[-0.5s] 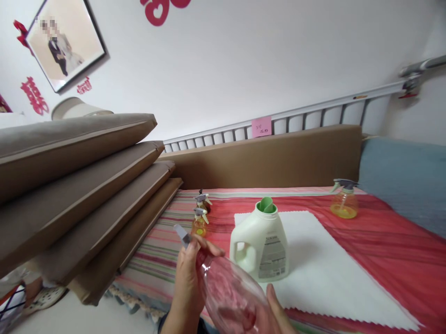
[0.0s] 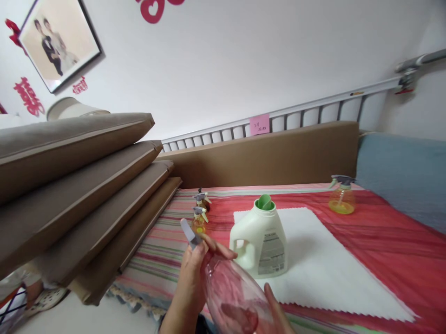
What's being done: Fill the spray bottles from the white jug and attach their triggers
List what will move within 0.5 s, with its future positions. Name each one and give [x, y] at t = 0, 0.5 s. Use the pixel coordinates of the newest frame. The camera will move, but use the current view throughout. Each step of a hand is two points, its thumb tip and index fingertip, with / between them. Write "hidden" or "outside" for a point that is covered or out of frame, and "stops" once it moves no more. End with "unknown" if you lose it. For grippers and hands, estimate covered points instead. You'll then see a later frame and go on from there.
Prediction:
gray and pink spray trigger: [190, 233] [181, 239]

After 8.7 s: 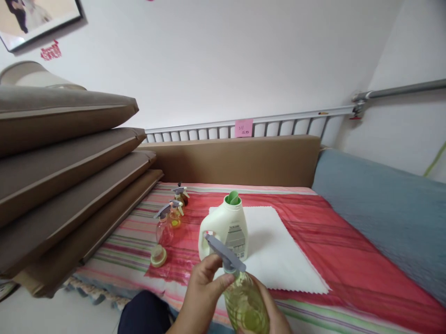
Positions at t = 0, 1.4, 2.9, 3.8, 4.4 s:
clear yellow spray bottle: [246, 307] [306, 277] [309, 200] [267, 183] [278, 219]
gray and green spray trigger: [225, 254] [204, 224] [229, 222] [213, 226] [198, 223]
white jug with green spout: [226, 228] [231, 235] [250, 235] [237, 238] [228, 234]
left hand: [236, 276]/[234, 259] [216, 233]/[214, 218] [229, 230]/[239, 226] [219, 234]/[221, 218] [206, 232]/[205, 218]
right hand: [240, 323]/[244, 275] [304, 286]/[305, 255] [334, 201]/[304, 185] [272, 184]/[254, 181] [265, 227]/[274, 205]

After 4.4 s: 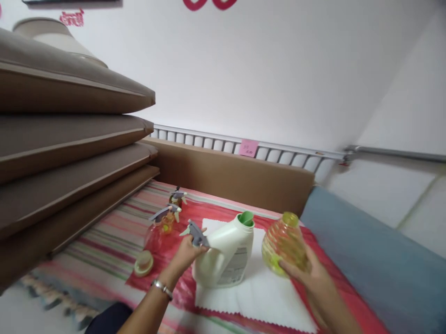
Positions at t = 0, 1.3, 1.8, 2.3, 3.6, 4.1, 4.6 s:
clear yellow spray bottle: [284, 247] [181, 292] [175, 255] [174, 260] [174, 260] [172, 255] [174, 254]
left hand: [208, 247]/[206, 231] [179, 247]/[177, 240] [172, 269]/[166, 254] [157, 264]/[157, 256] [184, 239]/[180, 274] [177, 247]/[168, 234] [181, 246]/[177, 239]
right hand: [277, 254]/[284, 232] [174, 308]/[188, 274] unknown

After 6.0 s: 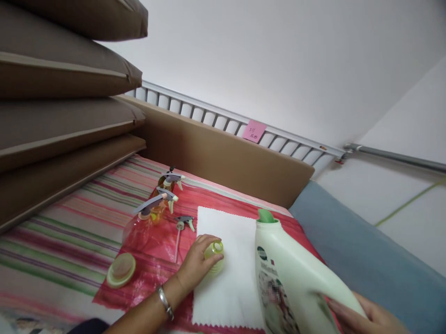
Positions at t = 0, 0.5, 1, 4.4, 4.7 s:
left hand: [222, 256]/[222, 243] [222, 270]/[221, 237] [220, 274]/[219, 244] [225, 282]/[222, 249] [224, 282]/[222, 249]

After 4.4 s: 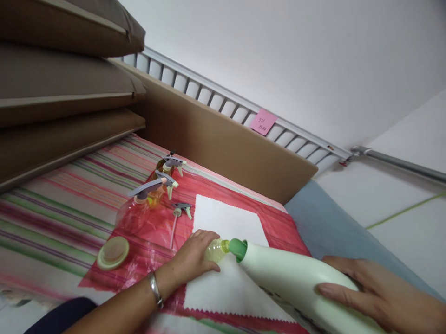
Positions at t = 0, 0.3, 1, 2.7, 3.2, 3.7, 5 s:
clear yellow spray bottle: [215, 250] [215, 251] [215, 249] [215, 249] [215, 249] [208, 245] [208, 246]
white jug with green spout: [300, 286] [300, 286] hidden hidden [296, 285] [288, 274] [222, 198]
left hand: [222, 272]/[221, 240] [221, 272]/[221, 240] [218, 271]/[218, 233] [218, 271]/[219, 230] [218, 272]/[219, 235] [209, 264]/[209, 228] [207, 273]/[218, 245]

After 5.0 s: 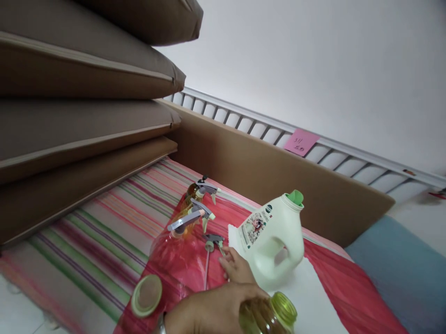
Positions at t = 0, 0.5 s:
clear yellow spray bottle: [266, 316] [254, 294]
left hand: outside/[279, 317] outside/[255, 287]
right hand: [221, 253]/[221, 251] [204, 238]/[209, 235]

